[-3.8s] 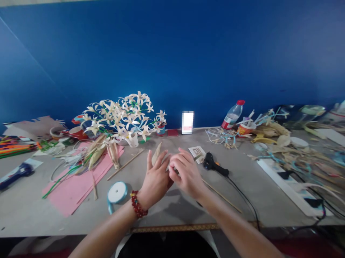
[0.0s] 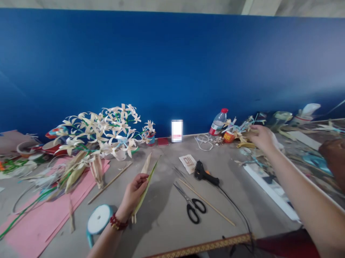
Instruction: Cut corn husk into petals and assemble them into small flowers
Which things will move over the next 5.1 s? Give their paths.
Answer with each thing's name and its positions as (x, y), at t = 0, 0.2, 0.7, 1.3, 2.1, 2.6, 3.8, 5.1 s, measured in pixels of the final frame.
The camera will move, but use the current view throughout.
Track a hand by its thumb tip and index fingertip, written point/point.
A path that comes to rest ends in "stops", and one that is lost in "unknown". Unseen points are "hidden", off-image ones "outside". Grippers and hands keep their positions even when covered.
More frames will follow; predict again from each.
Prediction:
green corn husk: (144, 190) (143, 189) (150, 182) (147, 194) (148, 195) (149, 197) (111, 180) (100, 189)
pale dried corn husk: (146, 165) (146, 165) (146, 165) (146, 165) (146, 165) (146, 165) (146, 165) (157, 177)
left hand: (149, 180)/(149, 177) (149, 181)/(149, 177) (151, 188)/(150, 178) (154, 188)/(152, 185) (155, 192)/(154, 192) (156, 193)/(154, 195) (113, 181)/(110, 174) (157, 185)/(156, 189)
right hand: (251, 134)/(249, 130) (241, 140)/(240, 137) (151, 185)/(157, 187) (153, 188)/(158, 194) (156, 194)/(160, 197) (158, 194)/(161, 197) (153, 194)/(160, 203) (160, 185)/(163, 190)

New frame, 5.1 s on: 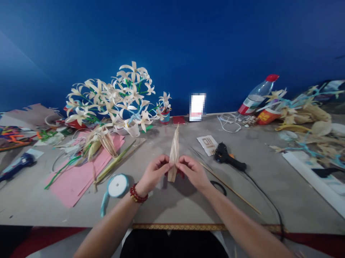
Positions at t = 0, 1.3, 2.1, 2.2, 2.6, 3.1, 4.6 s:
pale dried corn husk: (174, 156) (174, 157) (175, 157) (175, 157) (176, 157) (169, 154) (145, 152)
left hand: (173, 163)/(171, 167) (174, 164)/(170, 168) (175, 165)/(171, 170) (175, 165)/(170, 170) (175, 165)/(171, 170) (166, 163)/(166, 168) (171, 165)/(173, 166)
right hand: (176, 164)/(179, 169) (174, 166)/(178, 168) (175, 167)/(178, 168) (175, 167)/(178, 168) (177, 167)/(178, 169) (186, 158)/(188, 159) (196, 165)/(194, 163)

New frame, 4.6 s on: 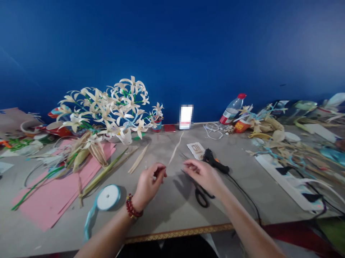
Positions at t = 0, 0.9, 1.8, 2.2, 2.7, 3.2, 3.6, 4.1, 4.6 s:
thin corn husk strip: (174, 153) (173, 150) (166, 152) (163, 152) (172, 156) (178, 158) (177, 160) (172, 158) (175, 158)
wooden stick: hidden hidden (189, 157) (191, 142) (174, 166) (175, 161) (170, 168) stops
left hand: (165, 171)/(166, 171) (165, 168)/(165, 166) (163, 167)/(163, 168) (161, 165)/(160, 166) (164, 167)/(163, 170) stops
right hand: (187, 170)/(186, 168) (191, 161)/(191, 162) (185, 160)/(185, 159) (187, 144)/(186, 147) (162, 163)/(166, 166) (169, 161)/(172, 170) (165, 166)/(168, 175) (167, 165)/(169, 177) (165, 166)/(170, 178)

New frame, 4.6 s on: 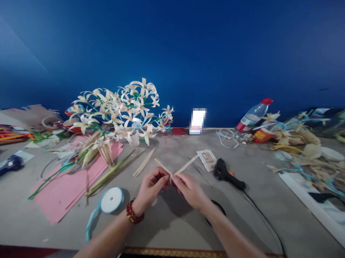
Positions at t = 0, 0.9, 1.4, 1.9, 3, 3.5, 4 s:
thin corn husk strip: (183, 168) (183, 170) (175, 174) (175, 168) (174, 169) (166, 171) (170, 168)

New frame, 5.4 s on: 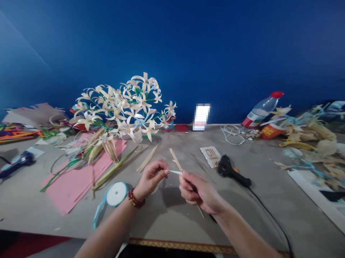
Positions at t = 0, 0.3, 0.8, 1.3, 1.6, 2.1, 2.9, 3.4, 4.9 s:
thin corn husk strip: (176, 172) (179, 165) (177, 174) (177, 170) (174, 173) (177, 172) (169, 160) (177, 164) (164, 168)
wooden stick: (187, 183) (181, 179) (181, 181) (178, 180) (178, 181) (192, 182) (195, 166) (199, 168) (199, 168)
black-handled scissors: (213, 207) (213, 207) (213, 207) (213, 207) (213, 207) (213, 207) (213, 207) (213, 207) (173, 210)
left hand: (168, 171)/(167, 173) (171, 178)/(173, 172) (170, 175)/(169, 177) (171, 174)/(169, 177) (172, 178)/(170, 179) (167, 169)/(165, 171) (165, 166)/(164, 169) (176, 176)/(175, 177) (166, 169)/(165, 174)
right hand: (183, 171)/(190, 188) (178, 174)/(183, 190) (179, 174)/(186, 192) (177, 174)/(182, 191) (175, 175)/(181, 192) (188, 169)/(197, 188) (187, 163)/(184, 163) (180, 166)/(183, 172) (181, 210)/(180, 206)

